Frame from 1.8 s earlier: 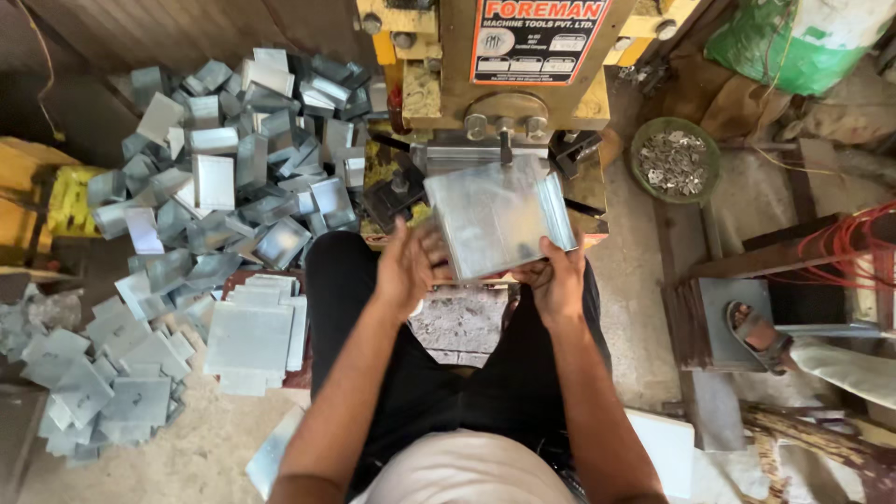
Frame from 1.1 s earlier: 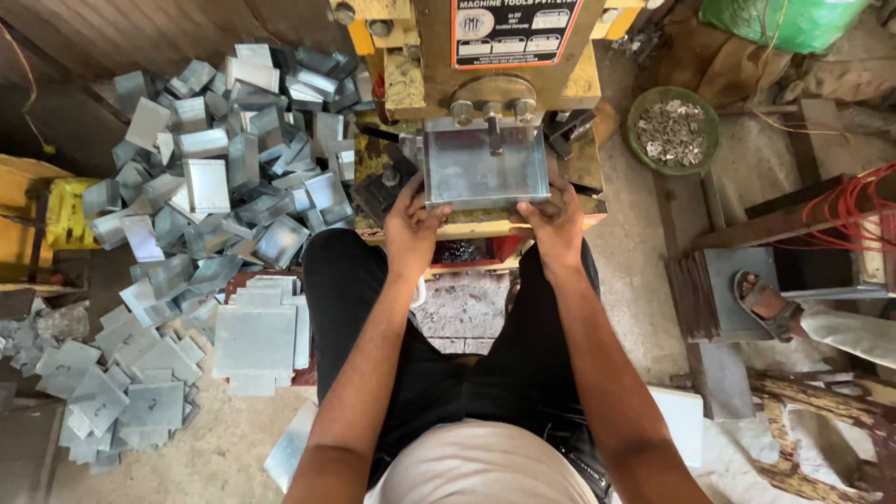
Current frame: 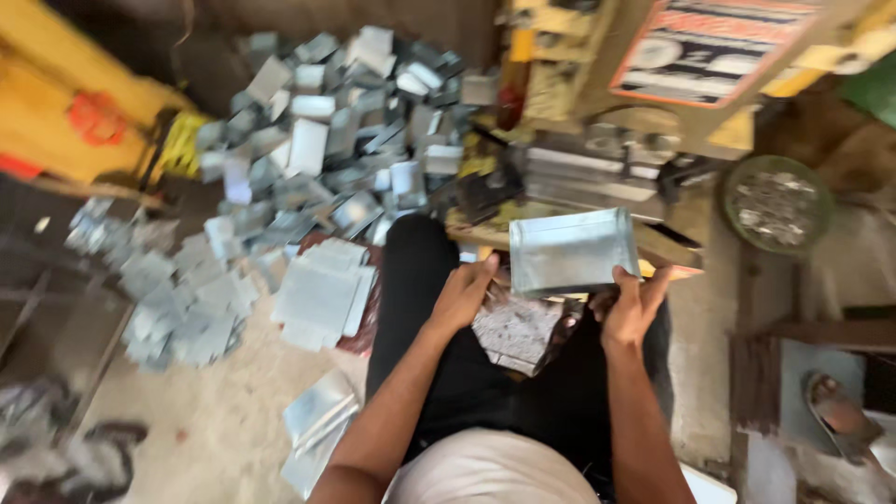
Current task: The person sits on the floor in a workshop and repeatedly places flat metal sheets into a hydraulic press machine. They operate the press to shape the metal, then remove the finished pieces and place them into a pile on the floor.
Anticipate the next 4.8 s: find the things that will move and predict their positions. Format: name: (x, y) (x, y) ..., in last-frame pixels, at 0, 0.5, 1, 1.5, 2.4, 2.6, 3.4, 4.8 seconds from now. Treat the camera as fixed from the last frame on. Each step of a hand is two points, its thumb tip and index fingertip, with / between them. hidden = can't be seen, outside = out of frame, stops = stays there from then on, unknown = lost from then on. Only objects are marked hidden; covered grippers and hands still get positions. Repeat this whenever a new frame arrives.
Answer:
galvanized metal sheet tray: (571, 252) (287, 122) (313, 157) stops
notched galvanized metal sheet: (316, 295) (316, 295) (310, 310) (308, 303) (540, 226) (573, 229) (571, 228) (565, 250)
left hand: (496, 261)/(507, 279) (305, 244)/(300, 238) (301, 338)/(281, 358) (286, 327)/(291, 327) (515, 288)/(535, 271) (542, 301)/(529, 255) (508, 253)/(515, 264) (527, 278)/(531, 243)
right hand: (620, 269)/(655, 253) (488, 311)/(487, 260) (566, 323)/(564, 299) (575, 322)/(571, 301) (579, 293)/(574, 266) (618, 288)/(617, 260) (630, 282)/(639, 250) (598, 349)/(587, 329)

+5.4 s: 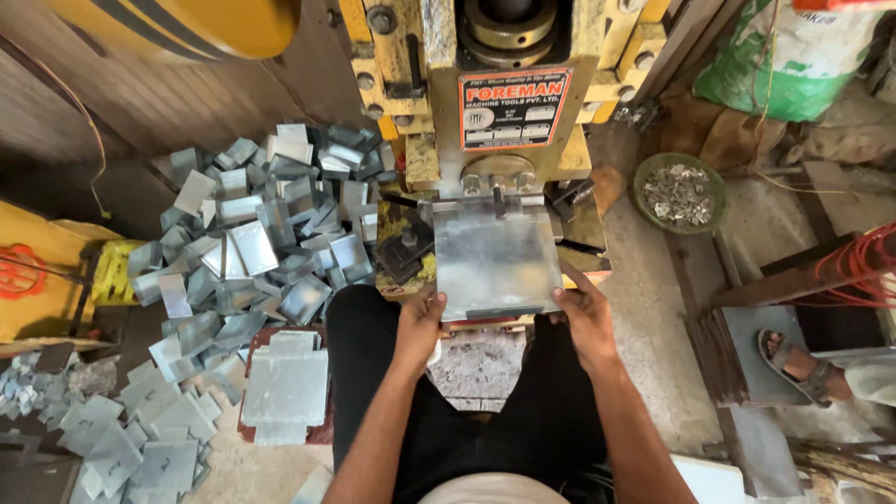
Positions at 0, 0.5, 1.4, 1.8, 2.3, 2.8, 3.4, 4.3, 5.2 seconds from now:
notched galvanized metal sheet: (496, 258) (495, 248) (523, 243) (494, 241) (492, 239) (493, 228) (496, 295) (498, 225) (486, 297)
left hand: (445, 291)/(453, 283) (441, 286)/(450, 282) (450, 287)/(469, 276) (453, 285)/(449, 268) (461, 319)/(473, 306) (488, 262)/(498, 279) (432, 266)/(460, 275) (463, 266)/(438, 242) (433, 317)/(441, 319)
right hand: (556, 292)/(560, 265) (556, 277)/(554, 259) (566, 257)/(563, 244) (506, 288)/(490, 289) (498, 286)/(491, 287) (527, 285)/(508, 285) (554, 264)/(535, 248) (526, 262)/(555, 228) (550, 287)/(562, 281)

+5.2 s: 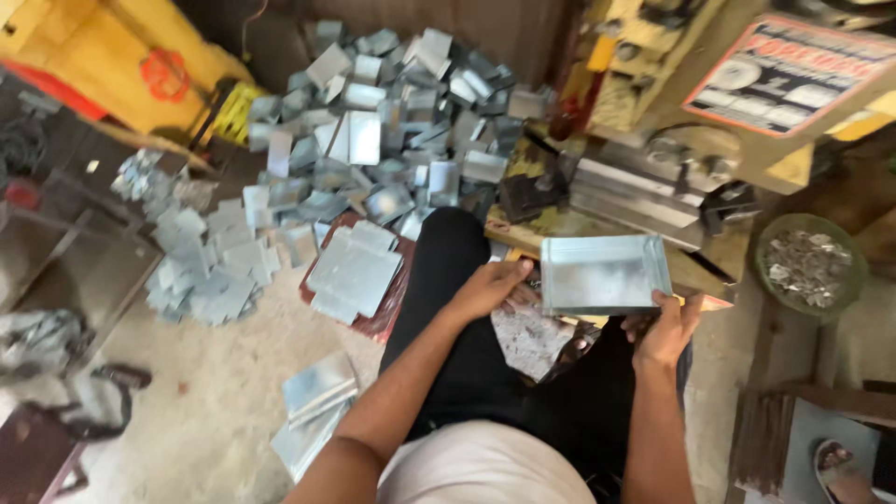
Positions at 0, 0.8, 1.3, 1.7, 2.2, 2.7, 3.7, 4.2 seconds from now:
notched galvanized metal sheet: (603, 273) (353, 160) stops
notched galvanized metal sheet: (353, 273) (325, 285) (335, 274) (339, 276) (345, 285) (340, 287) (317, 269) (459, 240)
left hand: (530, 271)/(531, 278) (357, 283)/(304, 269) (350, 327)/(304, 286) (352, 325)/(309, 287) (368, 329)/(322, 301) (340, 328)/(301, 327) (287, 266)/(280, 255) (458, 299)/(448, 314)
right hand: (660, 292)/(673, 292) (511, 316)/(503, 305) (504, 319)/(502, 303) (508, 319)/(507, 304) (512, 321)/(508, 307) (528, 324)/(525, 311) (519, 318)/(516, 309) (588, 308)/(537, 286)

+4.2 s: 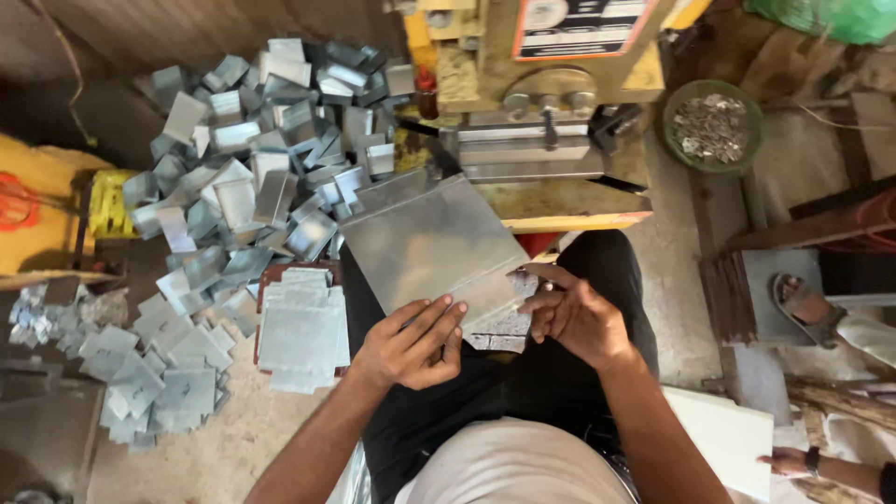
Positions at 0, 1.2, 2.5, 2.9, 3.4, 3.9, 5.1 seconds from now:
notched galvanized metal sheet: (434, 252) (562, 205) (578, 159) (618, 182) (570, 180) (574, 186) (610, 178)
left hand: (452, 317)/(445, 339) (470, 248)/(477, 233) (471, 205)/(507, 201) (520, 231)/(553, 217) (502, 216)/(501, 214) (505, 220)/(521, 219) (531, 223)/(553, 222)
right hand: (589, 281)/(530, 271) (601, 250)/(622, 211) (703, 194)/(652, 190) (641, 237)/(628, 207) (646, 228)/(662, 202) (637, 231)/(640, 199) (629, 224)/(630, 209)

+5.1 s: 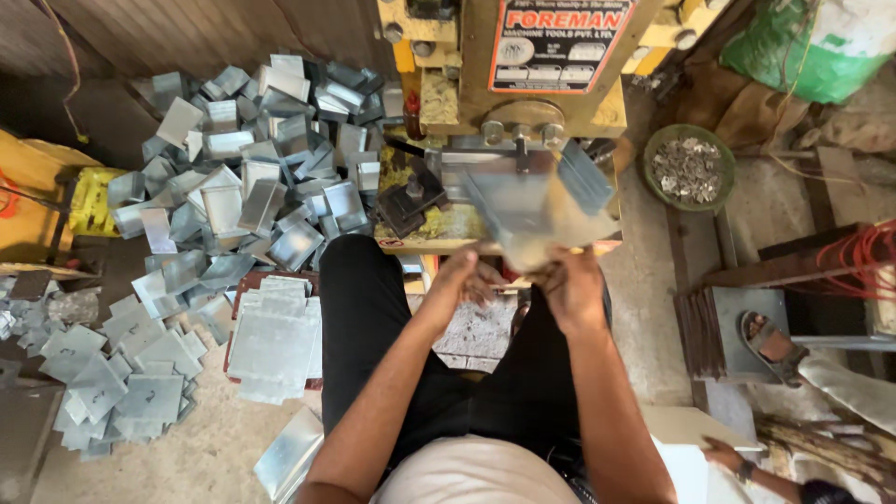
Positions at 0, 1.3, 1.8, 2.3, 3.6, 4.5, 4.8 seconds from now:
notched galvanized metal sheet: (538, 207) (507, 192) (520, 257) (503, 191) (527, 248) (240, 225) (240, 225)
left hand: (469, 250)/(493, 248) (507, 208)/(520, 233) (441, 216)/(481, 235) (466, 239)/(443, 204) (447, 273)/(461, 281) (260, 354)/(244, 377) (272, 383)/(282, 393)
right hand: (559, 247)/(560, 233) (550, 251)/(530, 247) (597, 240)/(562, 220) (523, 233)/(563, 197) (571, 254)/(578, 246) (423, 322)/(408, 313) (427, 341)/(417, 335)

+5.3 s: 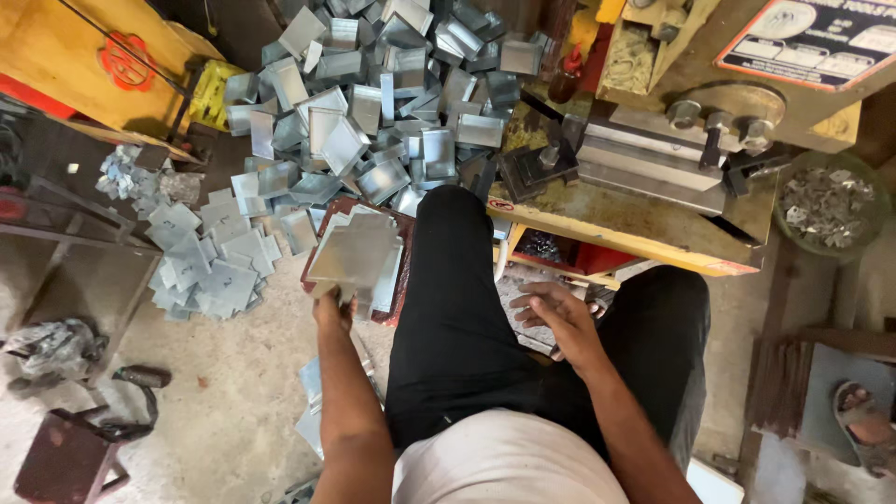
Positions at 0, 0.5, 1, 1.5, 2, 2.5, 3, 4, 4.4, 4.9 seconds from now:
notched galvanized metal sheet: (353, 255) (441, 163) (549, 201) (564, 212) (638, 214) (644, 206) (648, 207) (641, 232) (648, 207) (648, 201)
left hand: (321, 271)/(327, 277) (406, 232)/(419, 227) (489, 256)/(500, 252) (532, 285)/(515, 249) (547, 231)/(556, 227) (552, 219)/(565, 218) (534, 198)/(553, 233) (570, 235)/(572, 219) (561, 228)/(574, 219) (558, 215)/(573, 214)
right hand: (533, 302)/(521, 293) (567, 290)/(544, 281) (607, 290)/(573, 276) (586, 301)/(595, 268) (675, 284)/(675, 255) (704, 266)/(704, 237) (757, 267)/(712, 235) (731, 292)/(753, 269) (700, 271)/(712, 244) (710, 262)/(706, 238)

